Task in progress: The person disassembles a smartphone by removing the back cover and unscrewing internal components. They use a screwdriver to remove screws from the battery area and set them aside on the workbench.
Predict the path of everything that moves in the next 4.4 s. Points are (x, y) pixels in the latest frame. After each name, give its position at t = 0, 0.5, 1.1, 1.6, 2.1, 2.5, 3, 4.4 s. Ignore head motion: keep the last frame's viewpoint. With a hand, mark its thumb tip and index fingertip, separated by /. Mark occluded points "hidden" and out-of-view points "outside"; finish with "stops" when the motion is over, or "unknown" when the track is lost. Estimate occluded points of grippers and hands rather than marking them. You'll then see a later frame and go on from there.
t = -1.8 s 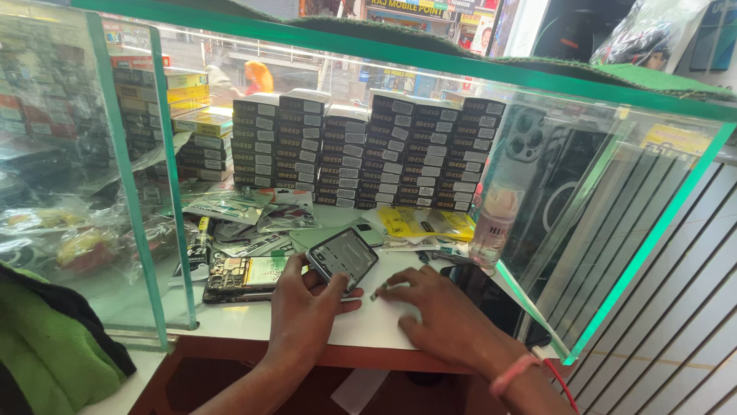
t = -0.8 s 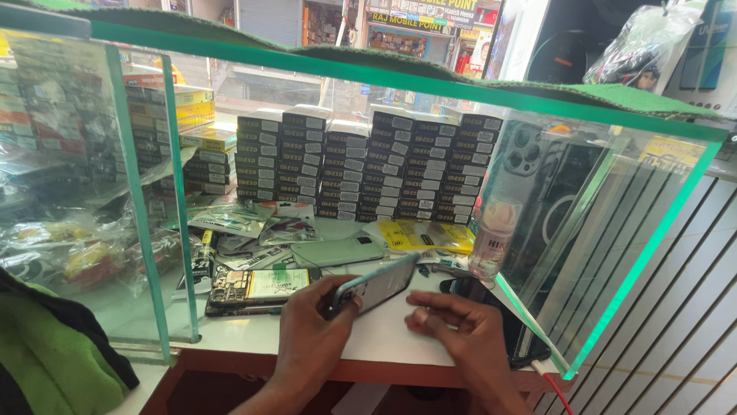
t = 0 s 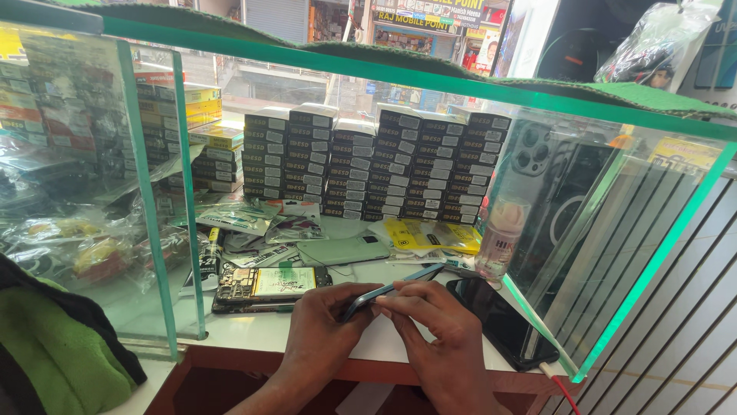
black smartphone body with yellow-edged battery: (391, 288) (393, 289) (393, 293) (396, 291) (396, 302) (403, 317) (404, 317) (412, 327)
small flat metal pry blade: (377, 303) (375, 304) (374, 304) (390, 275) (404, 249) (407, 252) (403, 251) hidden
left hand: (375, 309)/(378, 290) (374, 311)/(379, 293) (367, 311)/(377, 288) (368, 310)/(375, 289) (383, 320)/(382, 304) (392, 352)/(397, 326) (393, 351)/(395, 325) (395, 373)/(407, 272)
right hand: (387, 315)/(380, 293) (389, 317)/(378, 297) (398, 326)/(378, 305) (382, 318)/(377, 306) (406, 249)/(414, 247) (402, 252)/(410, 252) (397, 254)/(405, 251) (404, 235)/(402, 234)

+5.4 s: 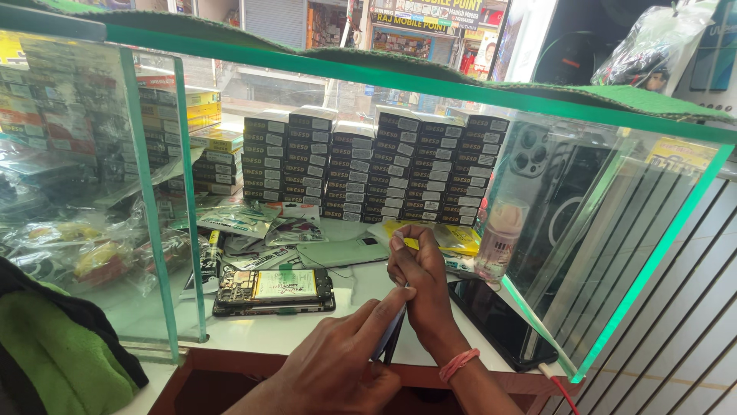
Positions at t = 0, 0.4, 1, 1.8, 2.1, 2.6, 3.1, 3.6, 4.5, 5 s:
black smartphone body with yellow-edged battery: (395, 333) (404, 334) (358, 276) (377, 297) (379, 300) (377, 310) (382, 303) (379, 298) (375, 283) (378, 275)
blue-gray phone back cover: (386, 333) (391, 331) (351, 292) (354, 312) (354, 317) (353, 328) (356, 321) (354, 320) (356, 309) (358, 276)
left hand: (378, 371)/(399, 288) (388, 361)/(398, 294) (325, 275)/(323, 259) (347, 287)/(365, 271) (346, 286)/(364, 272) (341, 272)/(357, 284) (346, 281)/(365, 277) (341, 286)/(360, 276) (332, 273)/(352, 279) (360, 313)/(350, 254)
right hand: (396, 240)/(395, 238) (394, 243)/(396, 239) (421, 297)/(420, 286) (365, 319)/(380, 281) (368, 322)/(382, 281) (369, 339)/(377, 287) (371, 328)/(384, 281) (365, 327)/(392, 279) (370, 325)/(396, 258) (370, 305)/(394, 258)

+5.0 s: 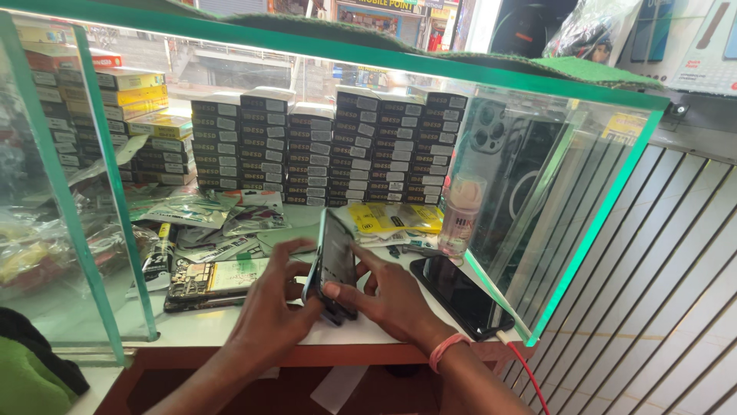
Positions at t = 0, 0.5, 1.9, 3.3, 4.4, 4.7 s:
black smartphone body with yellow-edged battery: (337, 263) (331, 259) (318, 269) (388, 252) (380, 257) (382, 256)
blue-gray phone back cover: (317, 265) (314, 253) (302, 284) (293, 246) (299, 237) (299, 236)
left hand: (319, 302)/(308, 243) (323, 301)/(314, 239) (311, 289)/(275, 228) (285, 252)/(292, 245) (268, 234)/(283, 224) (248, 237)/(260, 241)
right hand: (328, 294)/(356, 244) (321, 289)/(351, 267) (335, 303)/(334, 257) (439, 229)/(391, 237) (437, 238)/(410, 252) (438, 240)/(410, 251)

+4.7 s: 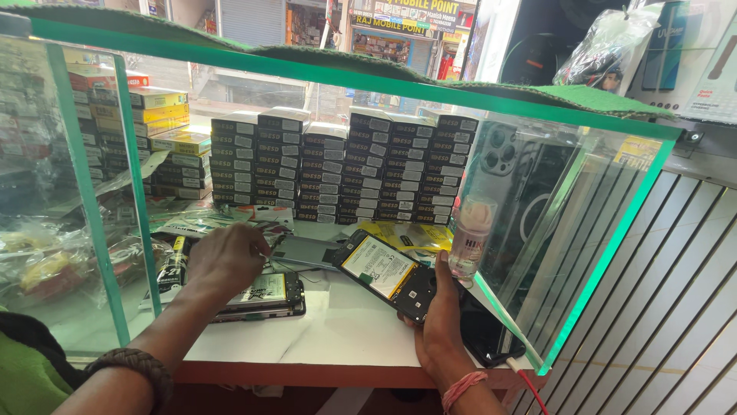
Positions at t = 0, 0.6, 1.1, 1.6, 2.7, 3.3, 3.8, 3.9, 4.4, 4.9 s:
opened phone with exposed circuit board: (253, 289) (253, 289) (253, 289) (253, 289) (253, 289) (253, 289) (253, 289) (246, 291) (250, 277) (288, 247)
left hand: (258, 250)/(269, 254) (279, 257)/(289, 261) (279, 203)/(274, 207) (260, 250)/(260, 258) (237, 275)/(231, 287) (262, 268)/(256, 278) (268, 299)/(262, 263) (266, 305)/(262, 258) (258, 303)/(259, 257) (285, 267)/(294, 240)

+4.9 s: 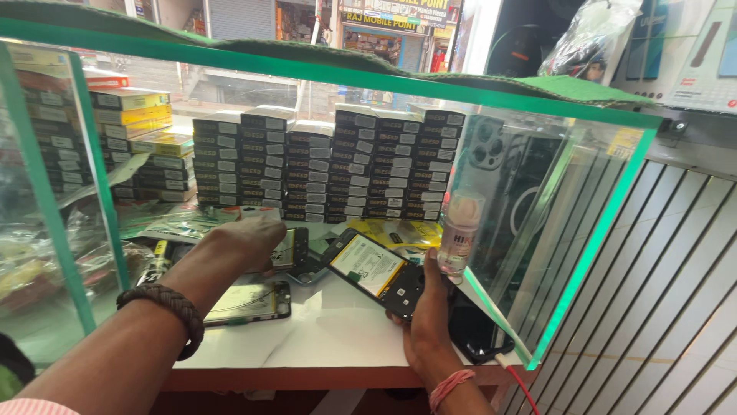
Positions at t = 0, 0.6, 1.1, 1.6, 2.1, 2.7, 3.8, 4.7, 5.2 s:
black smartphone body with yellow-edged battery: (374, 271) (374, 272) (374, 269) (371, 272) (372, 275) (372, 276) (342, 308) (333, 328) (344, 337)
opened phone with exposed circuit board: (267, 251) (243, 271) (221, 291) (213, 296) stops
left hand: (268, 270)/(278, 242) (230, 293)/(235, 264) (245, 282)/(248, 269) (222, 281)/(228, 275) (217, 302)/(221, 271) (202, 281)/(221, 258) (330, 332)/(331, 261) (339, 363)/(318, 304) (331, 364)/(334, 308)
right hand: (434, 253)/(408, 267) (433, 252)/(403, 265) (431, 251)/(404, 265) (428, 250)/(404, 263) (426, 252)/(400, 267) (426, 253)/(399, 269) (383, 260)/(361, 269) (476, 254)/(444, 287) (424, 270)/(418, 264)

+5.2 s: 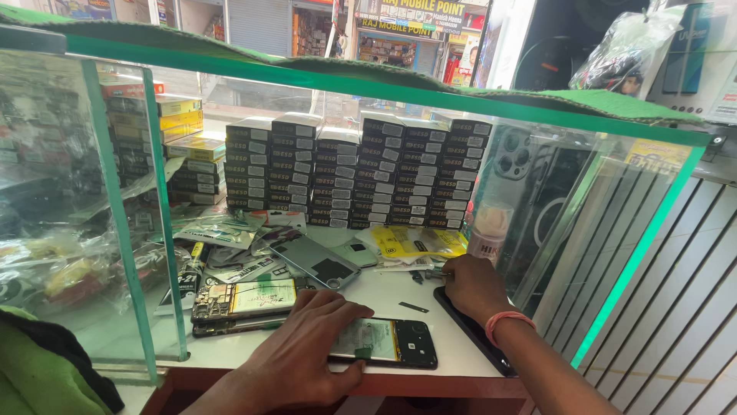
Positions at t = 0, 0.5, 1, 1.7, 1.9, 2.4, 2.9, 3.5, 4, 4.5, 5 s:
black smartphone body with yellow-edged battery: (374, 341) (376, 335) (380, 334) (381, 325) stops
small silver screwdriver: (435, 273) (431, 272) (435, 272) (443, 231) (461, 260) (444, 286) (423, 271) (425, 273) (411, 271) stops
left hand: (361, 367)/(364, 311) (362, 359)/(363, 326) (363, 359)/(365, 328) (364, 349)/(364, 323) (364, 349)/(366, 320) (360, 354)/(360, 325) (359, 352)/(360, 327) stops
right hand: (448, 278)/(442, 272) (445, 276)/(431, 274) (442, 276)/(436, 269) (450, 242)/(449, 232) (474, 257)/(490, 248) (439, 289)/(464, 246) (414, 279)/(432, 244) (416, 280)/(434, 244) (394, 283)/(410, 240) (398, 284)/(402, 239) (401, 284)/(411, 235)

